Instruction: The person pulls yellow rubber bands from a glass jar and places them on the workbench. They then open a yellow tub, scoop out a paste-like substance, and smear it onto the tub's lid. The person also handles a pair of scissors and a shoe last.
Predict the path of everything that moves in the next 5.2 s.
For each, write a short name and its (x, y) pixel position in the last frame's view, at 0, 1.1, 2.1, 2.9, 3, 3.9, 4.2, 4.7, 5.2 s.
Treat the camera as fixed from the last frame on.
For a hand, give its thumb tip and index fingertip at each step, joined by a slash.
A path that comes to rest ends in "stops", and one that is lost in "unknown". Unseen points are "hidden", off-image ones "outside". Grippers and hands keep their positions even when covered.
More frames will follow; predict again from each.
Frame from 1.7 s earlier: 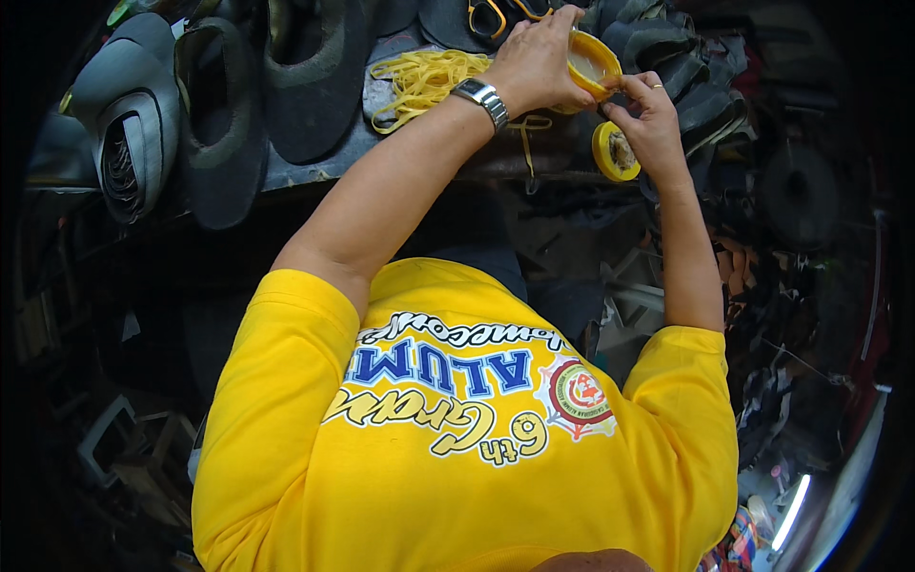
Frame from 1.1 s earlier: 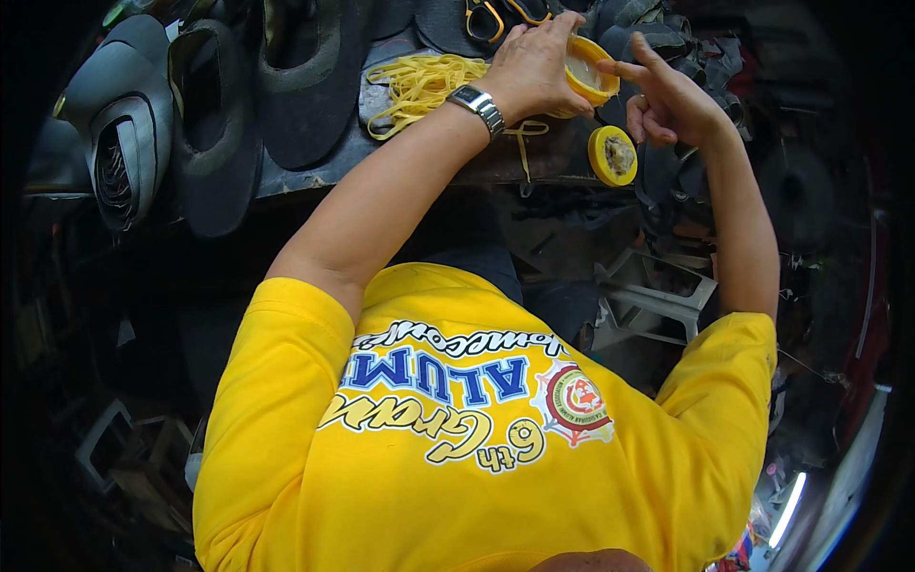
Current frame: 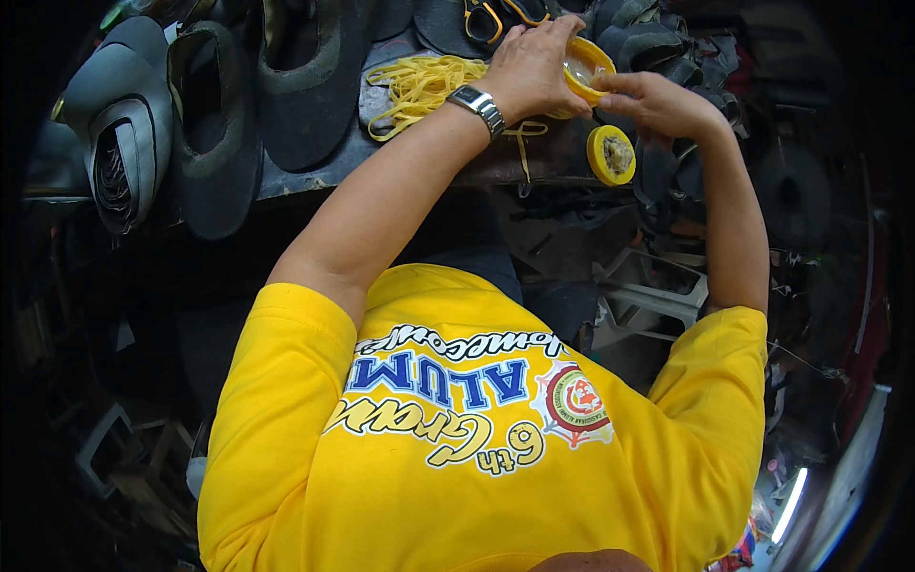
left hand: (588, 112)/(580, 27) (589, 101)/(572, 18) (586, 110)/(580, 29) (588, 104)/(574, 22) (587, 101)/(573, 23) (586, 98)/(574, 26) (583, 117)/(583, 36) (541, 90)/(566, 60) (558, 88)/(565, 64)
right hand: (601, 101)/(595, 86) (628, 75)/(607, 49) (608, 69)/(605, 54) (603, 103)/(602, 88) (602, 104)/(606, 88) (602, 103)/(602, 91) (640, 85)/(615, 76) (660, 101)/(616, 94) (628, 92)/(607, 80)

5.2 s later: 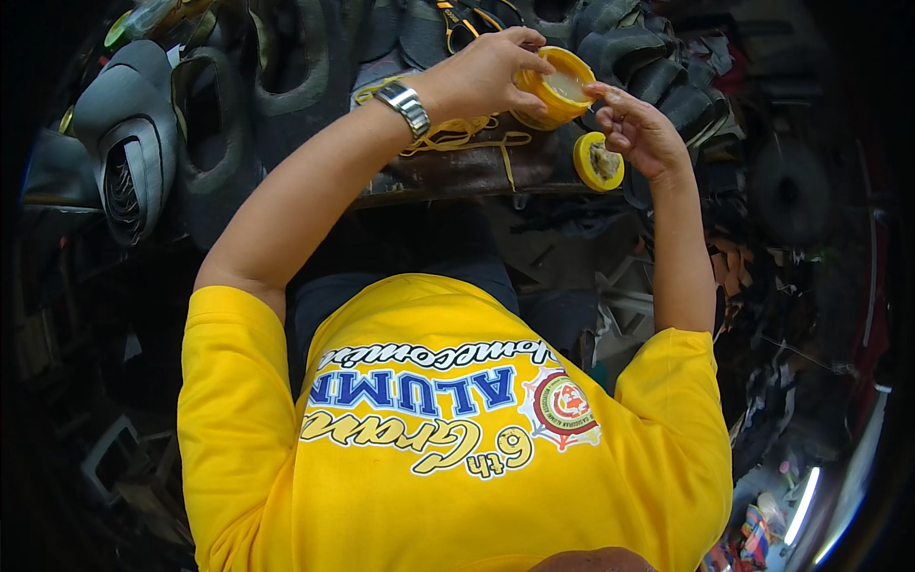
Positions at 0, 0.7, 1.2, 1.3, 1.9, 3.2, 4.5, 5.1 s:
yellow lid with glue lump: (599, 162) (599, 162) (599, 162) (599, 162) (599, 162) (599, 162) (598, 159) (584, 89)
left hand: (539, 97)/(545, 73) (535, 76)/(528, 62) (549, 85)/(528, 47) (542, 83)/(531, 54) (544, 64)/(544, 60) (526, 97)/(550, 64) (575, 120)/outside (559, 127)/(538, 14)
right hand: (608, 96)/(588, 86) (602, 94)/(597, 69) (611, 96)/(591, 72) (612, 105)/(586, 74) (667, 96)/(605, 82) (638, 108)/(668, 70) (582, 172)/(630, 118) (572, 108)/(625, 49)

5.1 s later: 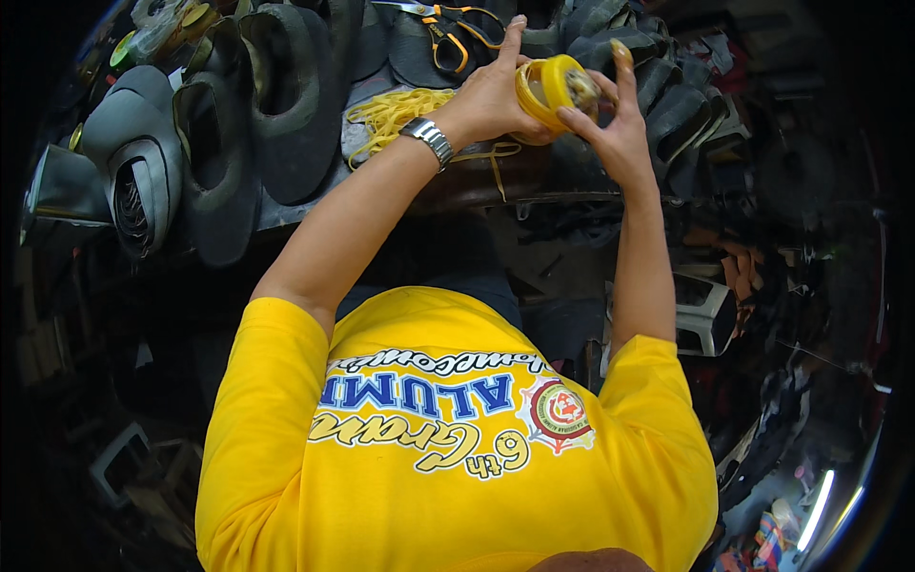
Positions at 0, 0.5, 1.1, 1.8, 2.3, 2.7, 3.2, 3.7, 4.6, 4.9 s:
yellow plastic glue tub: (538, 104) (543, 107) (537, 111) (540, 115) (546, 109) (544, 114) (543, 116) stops
yellow lid with glue lump: (570, 94) (554, 88) (552, 87) (556, 92) (558, 90) (562, 94) stops
left hand: (550, 135)/(522, 22) (541, 127)/(522, 19) (541, 43)/(542, 26) (547, 44)/(536, 27) (555, 79)/(548, 63) (556, 83)/(550, 67) (556, 82)/(549, 65) (557, 82)/(552, 76) (557, 86)/(551, 78) (551, 72)/(547, 70)
right hand: (560, 114)/(611, 50) (537, 110)/(584, 30) (582, 72)/(604, 57) (567, 95)/(574, 79) (571, 76)/(574, 75) (635, 64)/(611, 60) (588, 95)/(576, 67) (596, 141)/(589, 108) (545, 119)/(567, 79) (553, 128)/(569, 92)

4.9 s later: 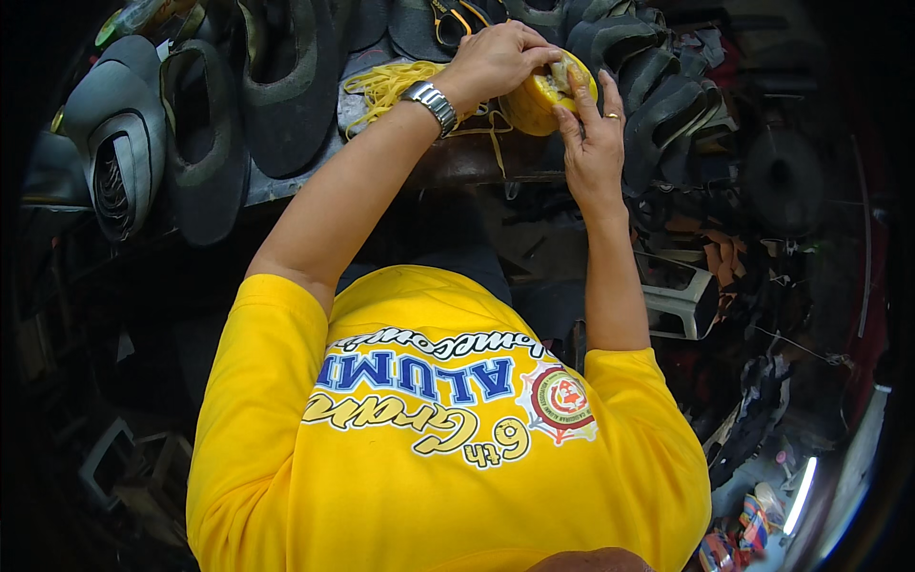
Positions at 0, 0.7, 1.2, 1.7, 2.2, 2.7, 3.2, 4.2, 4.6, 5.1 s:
left hand: (554, 53)/(548, 51) (557, 56)/(541, 42) (545, 104)/(538, 44) (563, 125)/(542, 13) (560, 121)/(545, 14) (553, 110)/(540, 13) (559, 123)/(544, 20) (560, 127)/(544, 24) (551, 109)/(542, 16) (547, 109)/(550, 54)
right hand: (555, 108)/(572, 74) (576, 100)/(609, 74) (573, 78)/(598, 55) (545, 85)/(561, 57) (581, 65)/(582, 62) (528, 95)/(539, 70) (591, 98)/(575, 71) (582, 76)/(586, 69) (531, 96)/(544, 71) (558, 110)/(583, 87)

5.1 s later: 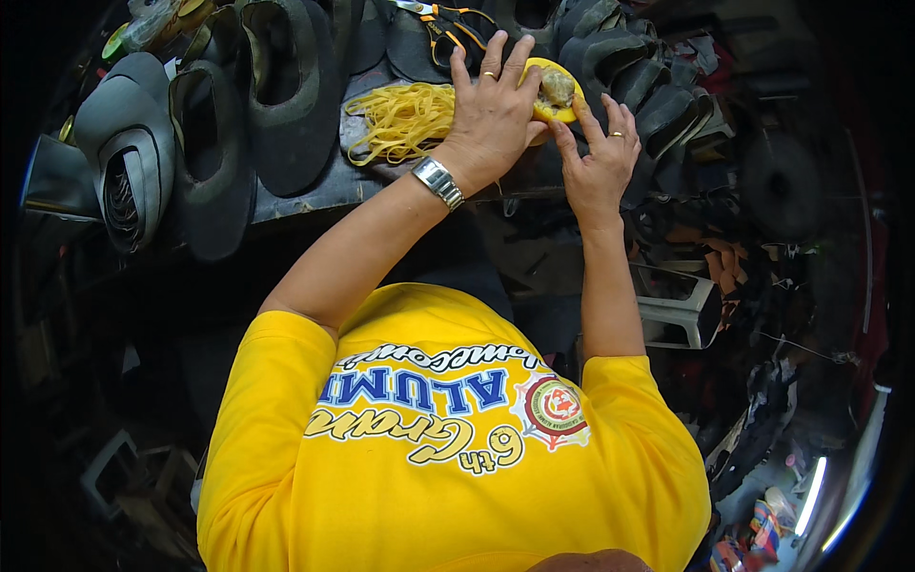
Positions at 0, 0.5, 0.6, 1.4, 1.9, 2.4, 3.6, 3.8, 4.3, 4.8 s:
left hand: (542, 126)/(543, 72) (547, 114)/(538, 104) (550, 104)/(533, 92) (541, 112)/(538, 82) (544, 123)/(538, 32) (561, 137)/(533, 26) (373, 221)/(380, 217) (367, 218)/(375, 217) (363, 219)/(377, 217) (359, 213)/(376, 211)
right hand: (552, 127)/(576, 103) (593, 94)/(577, 97) (612, 77)/(578, 89) (589, 87)/(578, 65) (597, 104)/(605, 56) (568, 106)/(584, 62) (580, 108)/(608, 65) (555, 111)/(584, 68) (523, 52)/outside (463, 54)/outside

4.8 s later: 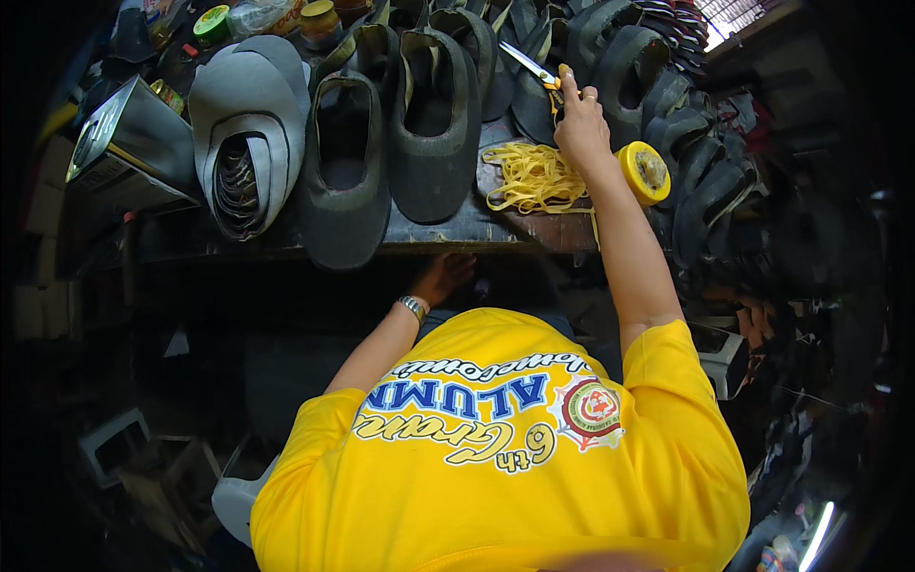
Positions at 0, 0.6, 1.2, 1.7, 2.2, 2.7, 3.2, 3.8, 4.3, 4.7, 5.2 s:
orange and black scissors: (552, 83) (691, 177) (677, 348) (653, 325) (664, 293) hidden hidden hidden hidden hidden hidden
left hand: (446, 247)/(461, 247) (436, 241)/(453, 237) (532, 283)/(540, 279) (401, 269)/(412, 260) (371, 267)/(375, 266) (364, 271)/(366, 269) (365, 272)/(364, 272) (356, 278)/(361, 276) stops
right hand: (566, 119)/(564, 68) (714, 202)/(719, 165) (712, 363)/(692, 351) (680, 320)/(664, 326) (663, 285)/(675, 289) (673, 272)/(674, 271) (674, 272)/(673, 271) (678, 272)/(676, 273) (668, 269)/(671, 265) (658, 287)/(663, 276) (660, 298)/(658, 307)

